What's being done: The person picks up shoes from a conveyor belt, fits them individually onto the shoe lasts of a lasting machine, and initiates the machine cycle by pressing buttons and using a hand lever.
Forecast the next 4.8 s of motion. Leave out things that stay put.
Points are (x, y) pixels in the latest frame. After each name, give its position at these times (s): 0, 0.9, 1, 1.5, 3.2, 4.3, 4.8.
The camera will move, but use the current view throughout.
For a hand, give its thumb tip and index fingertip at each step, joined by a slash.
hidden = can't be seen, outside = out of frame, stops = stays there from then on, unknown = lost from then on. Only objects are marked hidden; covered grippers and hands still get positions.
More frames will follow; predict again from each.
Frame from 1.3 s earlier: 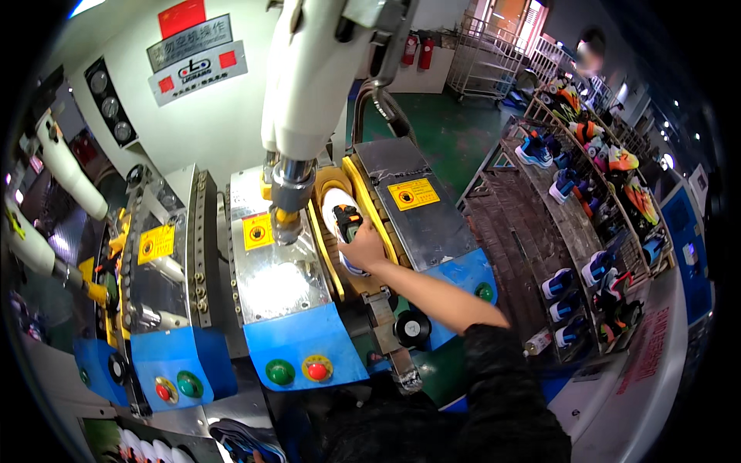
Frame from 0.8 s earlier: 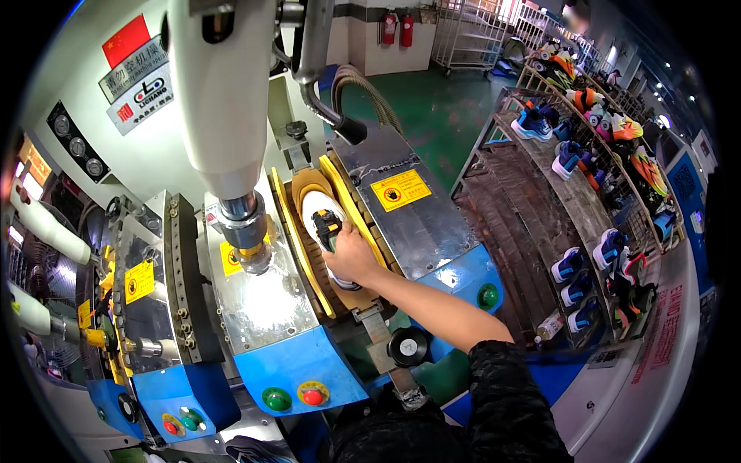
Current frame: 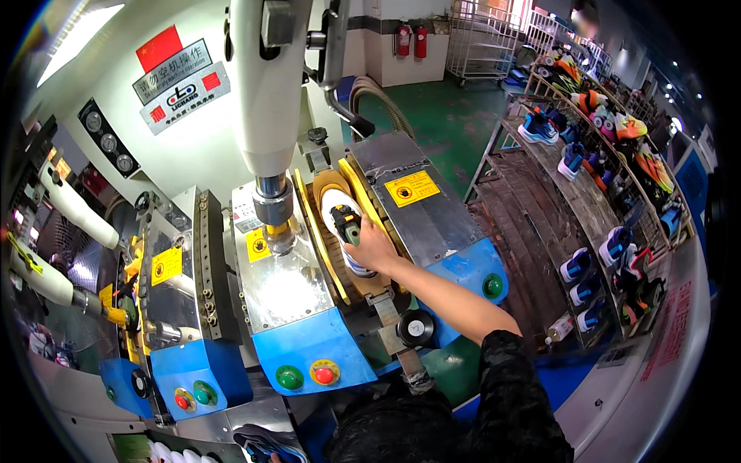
white sneaker with orange and black straps: (346, 229) (322, 229) (322, 229) (322, 229) (322, 229) hidden hidden
blue and white sneaker: (270, 444) (252, 448) (248, 451) (237, 459) (237, 459) (250, 461) outside
sliding heel clamp with black knob: (415, 328) (397, 331) (395, 319) (402, 329) stops
metal hand lever with black grip: (359, 123) (359, 123) (359, 123) (359, 123) (354, 75) hidden hidden
left hand: (267, 455)/outside (286, 447)/(272, 439) (286, 437)/(272, 428) (227, 402)/(213, 388) unknown
right hand: (347, 246)/(367, 216) (367, 330)/(373, 326) (366, 308)/(376, 309) (387, 198)/(394, 172) (334, 78)/(350, 86) (263, 461)/(252, 432) outside

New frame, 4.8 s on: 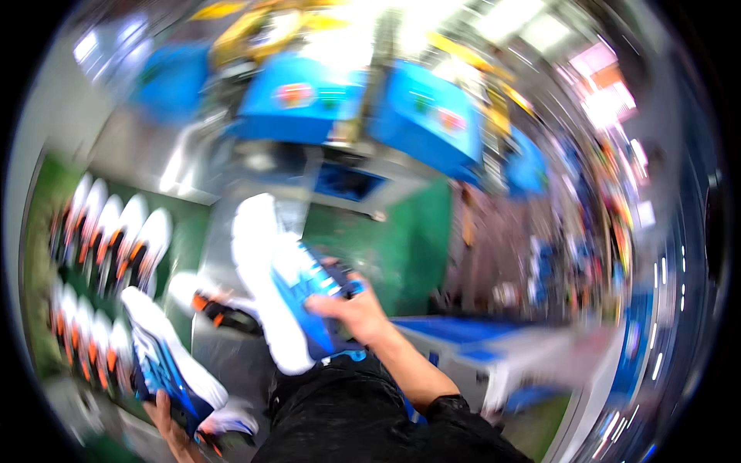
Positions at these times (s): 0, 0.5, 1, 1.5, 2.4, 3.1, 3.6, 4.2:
blue and white sneaker: (292, 287) outside outside hidden hidden hidden hidden hidden
blue and white sneaker: (171, 361) (481, 439) (517, 415) hidden hidden hidden hidden hidden
white sneaker with orange and black straps: (147, 251) (147, 251) (147, 251) (147, 251) (141, 404) (279, 86) (243, 42) (247, 43)
white sneaker with orange and black straps: (234, 25) (234, 25) (234, 25) (234, 25) (234, 25) (238, 41) (193, 39) (130, 219)
left hand: (161, 394)/(153, 376) (474, 442)/(470, 411) (469, 430)/(481, 420) (238, 431)/(228, 421) (180, 399)/(173, 368) (237, 49)/(219, 37) (156, 71)/(159, 71) (143, 261)/(136, 265)
right hand: (306, 297)/(310, 265) outside (491, 457)/(499, 456) (192, 331)/(208, 303) (207, 414)/(155, 375) (314, 160)/(314, 145) (270, 61)/(274, 68) (243, 39)/(263, 32)

